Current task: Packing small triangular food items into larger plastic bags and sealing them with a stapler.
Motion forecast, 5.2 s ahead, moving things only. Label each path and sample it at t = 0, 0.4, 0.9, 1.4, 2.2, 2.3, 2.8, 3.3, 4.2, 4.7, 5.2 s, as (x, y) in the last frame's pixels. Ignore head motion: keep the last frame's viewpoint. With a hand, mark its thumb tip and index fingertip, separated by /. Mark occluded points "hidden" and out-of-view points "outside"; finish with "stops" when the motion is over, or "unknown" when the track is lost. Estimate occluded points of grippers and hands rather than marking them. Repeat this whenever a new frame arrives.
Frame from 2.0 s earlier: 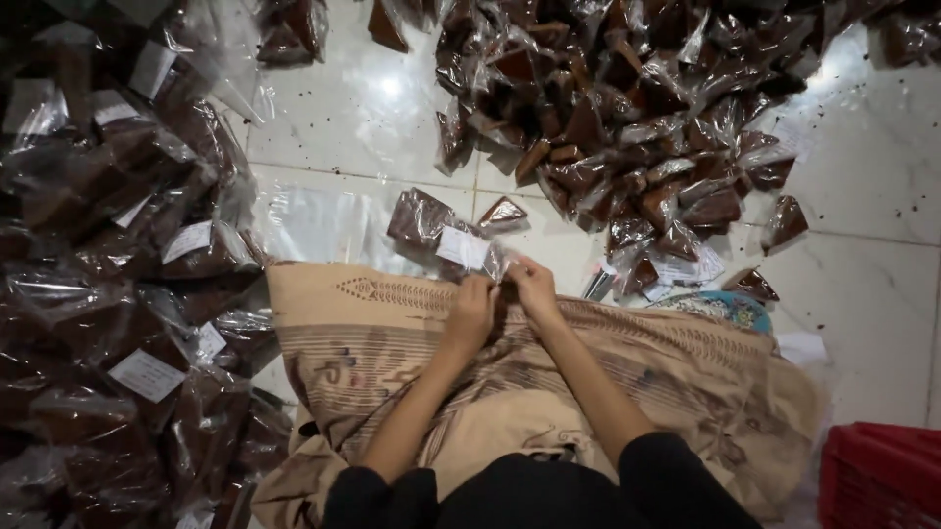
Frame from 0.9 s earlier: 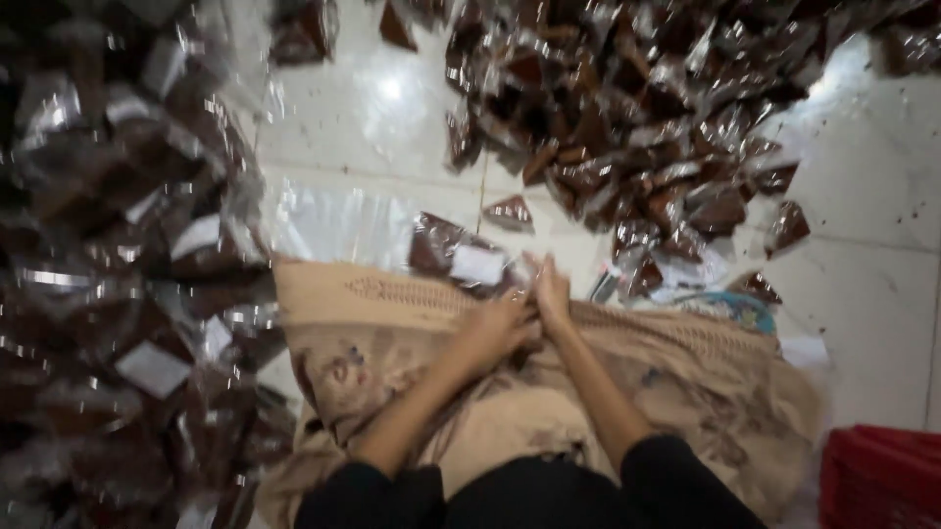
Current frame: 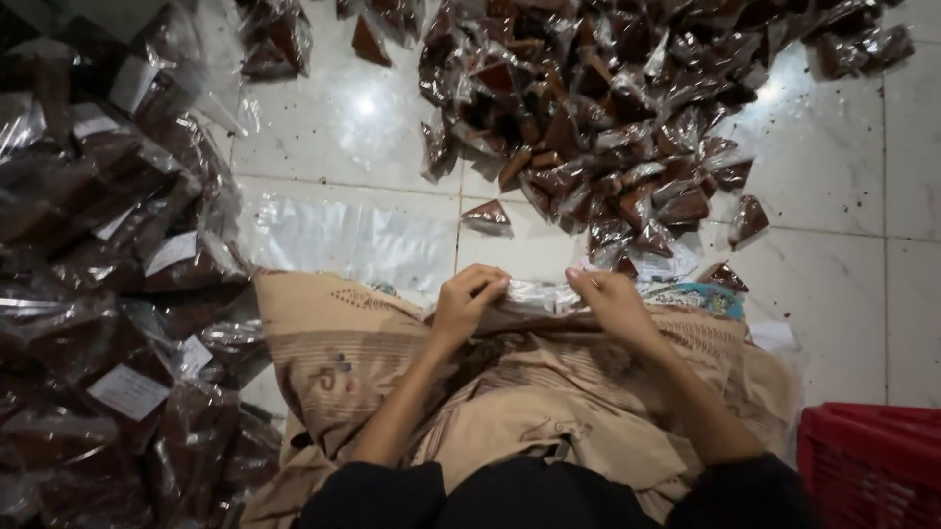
clear bag of brown triangles with label: (532, 301) (499, 305) (514, 308) (513, 306) (529, 309) (531, 306) (346, 305) hidden hidden hidden hidden
small pink and metal stapler: (580, 275) (580, 275) (580, 275) (573, 260) (560, 233) (565, 226) (587, 231) (548, 263) (572, 247) stops
clear plastic bag: hidden hidden hidden hidden hidden hidden hidden (395, 244) (409, 255) (408, 251) (422, 253)
wrapped brown triangle: (487, 216) (487, 216) (487, 216) (487, 216) (487, 216) (487, 216) (487, 216) (487, 216) (479, 215) (500, 257) (503, 271)
left hand: (510, 289)/(507, 291) (506, 313)/(487, 304) (519, 296)/(511, 290) (521, 293)/(510, 275) (524, 277)/(520, 278) (531, 282)/(528, 273) (348, 333)/(377, 309) (433, 261)/(419, 255) (450, 274)/(432, 272) (438, 270)/(430, 273) (458, 298)/(443, 283)
right hand: (568, 279)/(572, 288) (502, 317)/(518, 267) (521, 308)/(519, 297) (571, 286)/(567, 278) (530, 223)/(530, 258) (539, 220)/(536, 258) (584, 214)/(564, 237) (548, 281)/(566, 279) (460, 241)/(463, 212) (478, 280)/(489, 265) (490, 283)/(505, 243)

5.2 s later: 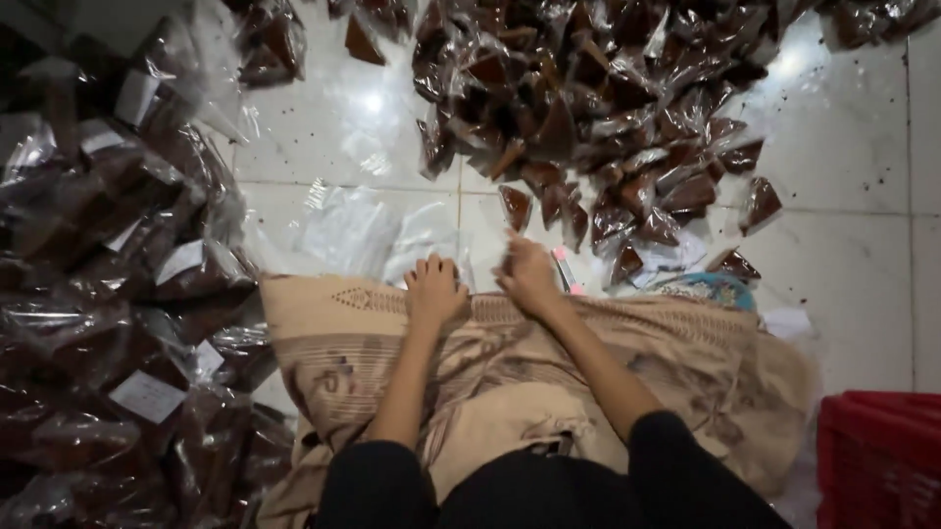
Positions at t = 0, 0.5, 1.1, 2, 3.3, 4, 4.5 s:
clear plastic bag: (426, 247) (415, 249) (418, 254) (427, 245) (431, 249) (433, 253) (447, 253)
wrapped brown triangle: (507, 264) (475, 290) (461, 259) (459, 249) hidden hidden hidden
wrapped brown triangle: (515, 206) (515, 206) (515, 206) (515, 206) (497, 296) hidden hidden
left hand: (465, 291)/(449, 277) (447, 285)/(448, 278) (463, 280)/(461, 278) (473, 281)/(473, 279) (474, 280)/(457, 240) (461, 269)/(458, 259) (471, 261)/(466, 238)
right hand: (496, 275)/(511, 235) (482, 312)/(471, 279) (463, 273)/(467, 254) (469, 258)/(461, 261) (494, 304)/(492, 277) (494, 288)/(490, 284) (518, 242)/(522, 222)

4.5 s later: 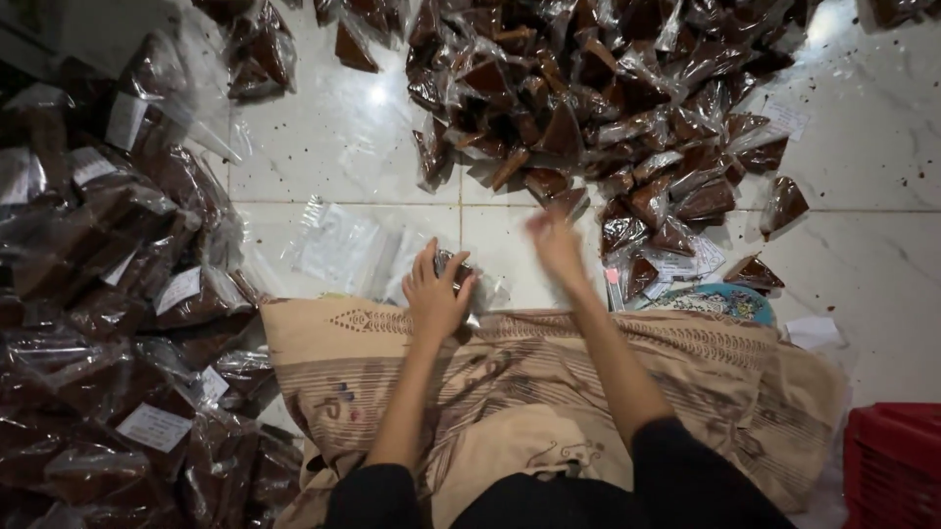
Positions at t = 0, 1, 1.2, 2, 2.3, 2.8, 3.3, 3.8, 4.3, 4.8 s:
clear plastic bag: (448, 272) (436, 280) (434, 273) (434, 265) (426, 268) (444, 280) (444, 280) (429, 269) (422, 260) (417, 259)
wrapped brown triangle: (568, 203) (514, 255) (530, 254) (481, 288) hidden hidden hidden hidden hidden hidden
wrapped brown triangle: hidden (503, 173) (503, 173) (503, 173) (503, 173) (497, 189) (459, 245) (515, 250) (500, 288) (514, 295)
wrapped brown triangle: hidden hidden hidden (616, 233) (616, 228) (591, 248) (537, 258) (517, 257) (502, 293) (516, 299)
left hand: (473, 278)/(467, 255) (502, 310)/(474, 263) (473, 294)/(469, 257) (491, 302)/(485, 299) (497, 265)/(483, 256) (485, 207)/(479, 195) (440, 255)/(441, 242) (506, 312)/(489, 285) (483, 293)/(466, 261) (481, 293)/(460, 258)
right hand: (522, 256)/(525, 234) (489, 249)/(505, 220) (510, 265)/(536, 222) (486, 303)/(477, 287) (576, 242)/(606, 223) (555, 257)/(576, 244) (532, 270)/(539, 253) (500, 267)/(523, 236) (501, 313)/(503, 257) (517, 306)/(514, 284)

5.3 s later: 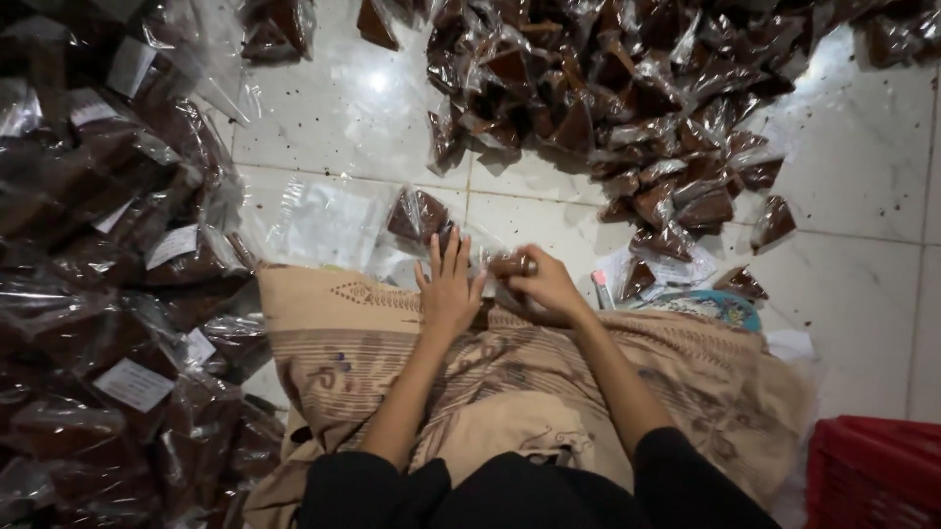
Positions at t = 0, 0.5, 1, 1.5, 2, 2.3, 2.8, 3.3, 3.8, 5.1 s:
clear plastic bag: (426, 229) (433, 229) (442, 221) (459, 217) (471, 233) (464, 237) (461, 240) (456, 233) (461, 238) (469, 249)
white paper label: hidden hidden hidden hidden hidden hidden hidden (591, 283) (521, 262) (496, 256)
wrapped brown triangle: (507, 266) (481, 254) hidden hidden hidden hidden hidden hidden hidden hidden
wrapped brown triangle: (510, 269) (484, 257) hidden hidden hidden hidden hidden hidden hidden hidden
left hand: (484, 270)/(469, 236) (481, 268)/(473, 242) (470, 265)/(470, 245) (486, 270)/(486, 263) (511, 239)/(495, 209) (503, 237)/(480, 206) (500, 237)/(475, 210) (489, 226)/(469, 203) (467, 225)/(470, 205) (535, 279)/(539, 262)
right hand: (506, 288)/(513, 258) (499, 267)/(486, 230) (502, 264)/(499, 258) (534, 273)/(533, 270) (513, 274)/(522, 264) (685, 253)/(710, 249) (724, 260)/(726, 252) (605, 269)/(604, 259) (552, 274)/(558, 270) (530, 268)/(531, 265)

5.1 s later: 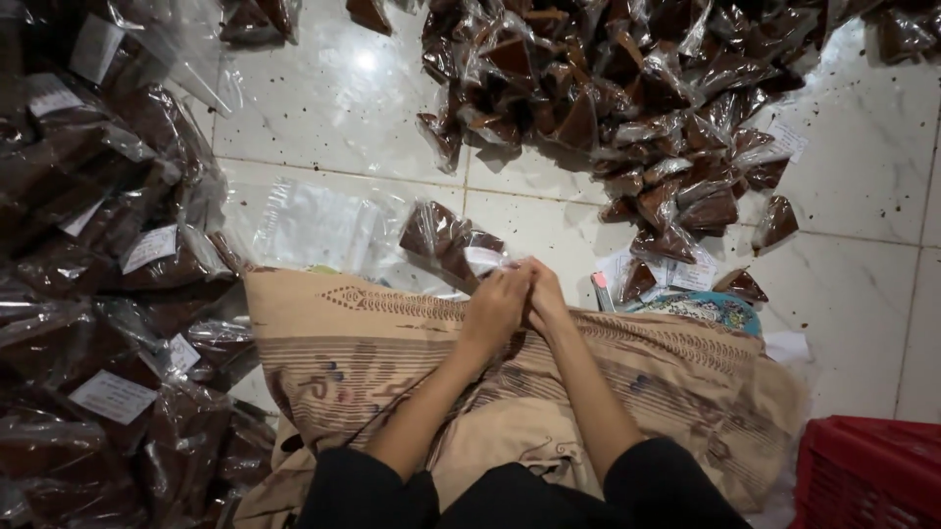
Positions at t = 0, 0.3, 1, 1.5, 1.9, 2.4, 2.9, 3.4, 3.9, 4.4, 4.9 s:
clear plastic bag: (456, 247) (459, 251) (447, 237) (442, 239) (423, 238) (423, 244) (423, 244) (423, 241) (447, 251) (437, 250) (450, 277)
white paper label: (487, 262) (486, 265) (465, 220) (468, 223) (465, 253) (461, 293) (461, 293) (447, 273) (465, 275) (453, 272) (469, 308)
wrapped brown triangle: hidden hidden hidden (545, 124) (615, 209) (560, 277) (557, 270) (523, 291) (503, 278) hidden hidden
wrapped brown triangle: hidden hidden hidden hidden (453, 192) (464, 200) (499, 274) (520, 293) (500, 277) hidden hidden
left hand: (523, 281)/(528, 264) (534, 295)/(540, 277) (473, 252)/(446, 212) (487, 265)/(453, 217) (478, 247)/(449, 212) (478, 214)/(462, 194) (485, 275)/(494, 269) (476, 297)/(473, 296) (497, 305)/(496, 303) (505, 304)/(502, 302) (513, 350)/(512, 312)
right hand: (517, 268)/(518, 265) (513, 271)/(512, 272) (558, 62)/(537, 83) (524, 134)/(549, 120) (598, 230)/(600, 213) (571, 272)/(563, 244) (566, 244)/(549, 243) (520, 304)/(521, 271) (503, 275)/(506, 263) (500, 293)/(500, 278) (539, 273)/(517, 282)

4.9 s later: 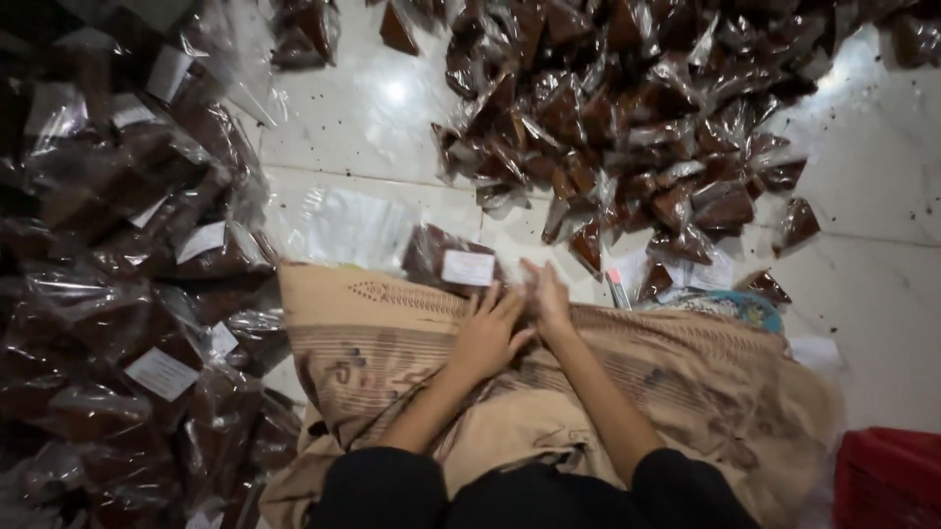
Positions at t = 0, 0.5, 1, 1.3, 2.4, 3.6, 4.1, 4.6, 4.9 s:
small pink and metal stapler: (617, 287) (617, 287) (617, 287) (617, 287) hidden (582, 252) (601, 239) (630, 271) (622, 273)
clear plastic bag: (456, 262) (536, 292) (531, 296) (511, 320) (530, 310) (545, 296) (543, 287) (134, 412) (200, 497)
left hand: (516, 329)/(515, 291) (528, 309)/(526, 263) (513, 287)/(507, 287) (517, 320)/(507, 301) (533, 307)/(526, 283) (547, 281)/(538, 276) (557, 317)/(530, 258) (209, 386)/(101, 426) (461, 262)/(449, 254)
right hand: (542, 256)/(521, 266) (567, 297)/(598, 233) (561, 282)/(558, 302) (525, 317)/(534, 290) (569, 259)/(569, 270) (593, 246)/(552, 258) (649, 219)/(599, 233) (579, 236)/(602, 231) (534, 240)/(555, 233)

